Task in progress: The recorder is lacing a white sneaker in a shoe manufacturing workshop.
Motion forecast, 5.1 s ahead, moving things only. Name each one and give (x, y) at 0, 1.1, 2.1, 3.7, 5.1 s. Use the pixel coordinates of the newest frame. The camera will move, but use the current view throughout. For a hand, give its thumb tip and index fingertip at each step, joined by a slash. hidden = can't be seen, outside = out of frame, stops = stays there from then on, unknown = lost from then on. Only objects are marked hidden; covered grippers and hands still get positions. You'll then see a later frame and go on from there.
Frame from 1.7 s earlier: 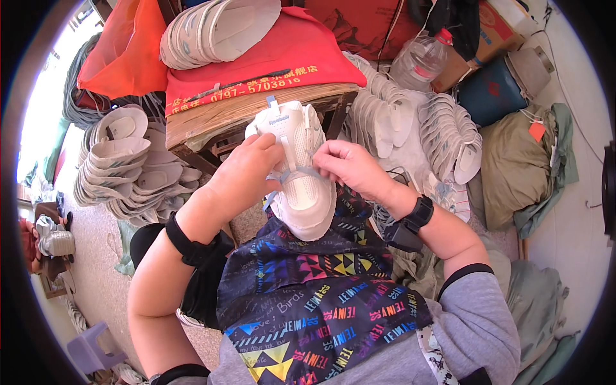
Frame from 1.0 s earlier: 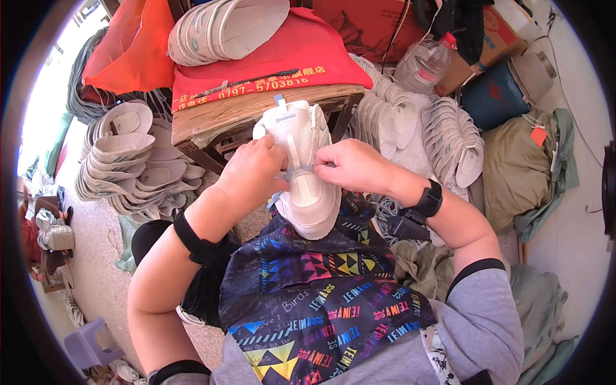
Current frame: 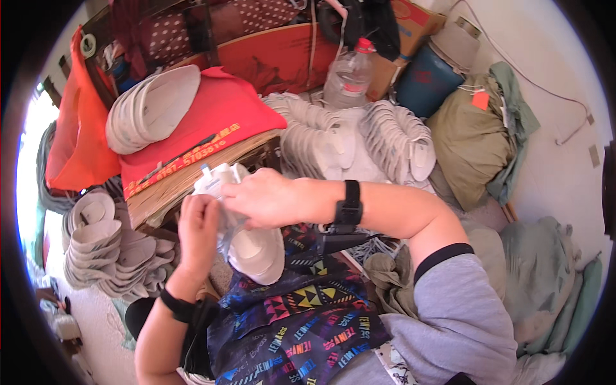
white sneaker: (244, 229) (246, 230) (237, 234) (220, 231) (238, 227)
gray-blue shoelace: (229, 223) (251, 215) (249, 192) (250, 216) (181, 179)
left hand: (216, 205)/(215, 205) (243, 213)/(242, 208) (248, 193)/(249, 192) (265, 266)/(281, 263) (54, 115)/(68, 135)
right hand: (253, 225)/(241, 205) (263, 221)/(252, 207) (265, 211)/(264, 202) unknown

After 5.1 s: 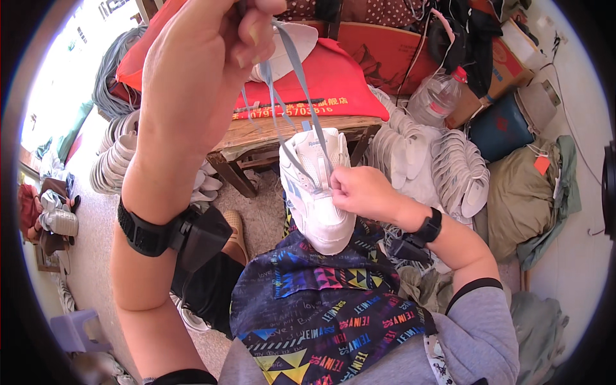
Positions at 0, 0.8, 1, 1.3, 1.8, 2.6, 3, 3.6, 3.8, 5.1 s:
gray-blue shoelace: (314, 120) (226, 156) (317, 184) (327, 182) (302, 193) (321, 185) (320, 184) (320, 187) (319, 187) (315, 185)
left hand: outside/(261, 4) (109, 157)/(112, 145) (93, 189)/(90, 181) (71, 226)/(70, 219) (75, 210)/(75, 198) (296, 189)/(301, 204) (298, 187)/(300, 204) (291, 195)/(301, 178) (289, 195)/(300, 180) (302, 193)/(294, 186)
right hand: (337, 194)/(342, 188) (286, 156)/(276, 133) (397, 47)/(385, 39) (513, 121)/(513, 122) (505, 134)/(500, 132) (347, 184)/(349, 188) (344, 181)/(347, 185) (344, 181)/(336, 165) (344, 184)/(338, 173) (330, 179)/(340, 176)

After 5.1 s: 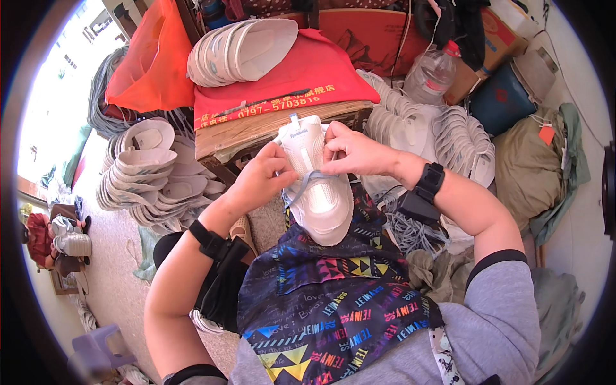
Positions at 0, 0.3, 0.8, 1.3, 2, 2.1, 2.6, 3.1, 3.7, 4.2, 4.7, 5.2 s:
gray-blue shoelace: (310, 176) (312, 174) (308, 173) (407, 119) (321, 164) (319, 162) (304, 132) (299, 133) (302, 140) (293, 116) (323, 168) (317, 172)
left hand: (297, 185)/(289, 179) (297, 168)/(291, 174) (300, 112)/(300, 113) (379, 165)/(386, 186) (281, 66)/(310, 79) (278, 32)/(324, 51) (246, 35)/(282, 37) (255, 53)/(284, 54) (285, 41)/(315, 48) (160, 77)/(178, 62) (136, 176)/(136, 171) (126, 197)/(124, 182)
right hand: (324, 168)/(335, 164) (320, 164)/(326, 162) (313, 128)/(314, 142) unknown

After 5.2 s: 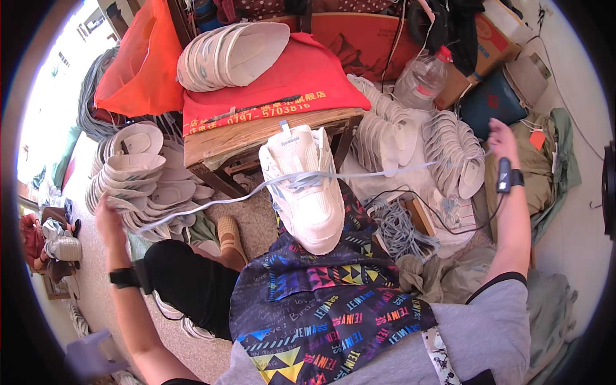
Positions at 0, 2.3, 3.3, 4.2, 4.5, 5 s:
gray-blue shoelace: (303, 178) (304, 179) (288, 179) (307, 153) (305, 121) (291, 157)
left hand: (111, 207)/(109, 192) (275, 183)/(279, 197) (283, 179)/(279, 198) (302, 154)/(313, 147) (285, 143)/(301, 159) (275, 88)/(299, 77)
right hand: (494, 119)/(491, 119) (322, 137)/(325, 140) (294, 176)/(289, 172) outside outside (299, 170)/(291, 151)

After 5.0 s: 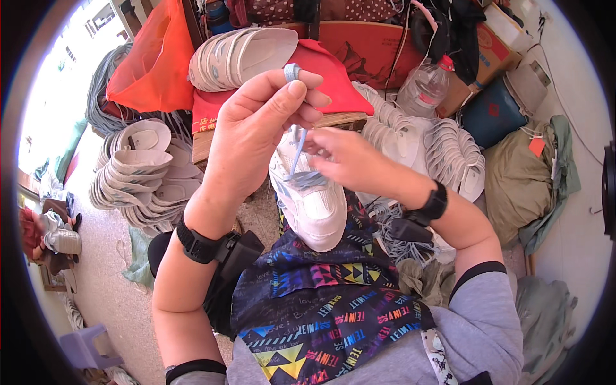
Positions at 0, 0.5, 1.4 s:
gray-blue shoelace: (299, 159) (308, 165) (304, 171)
left hand: (293, 86)/(313, 79) (184, 124)/(196, 115) (120, 173)/(125, 162)
right hand: (308, 166)/(301, 148) (397, 66)/(382, 62) (344, 164)/(340, 160)

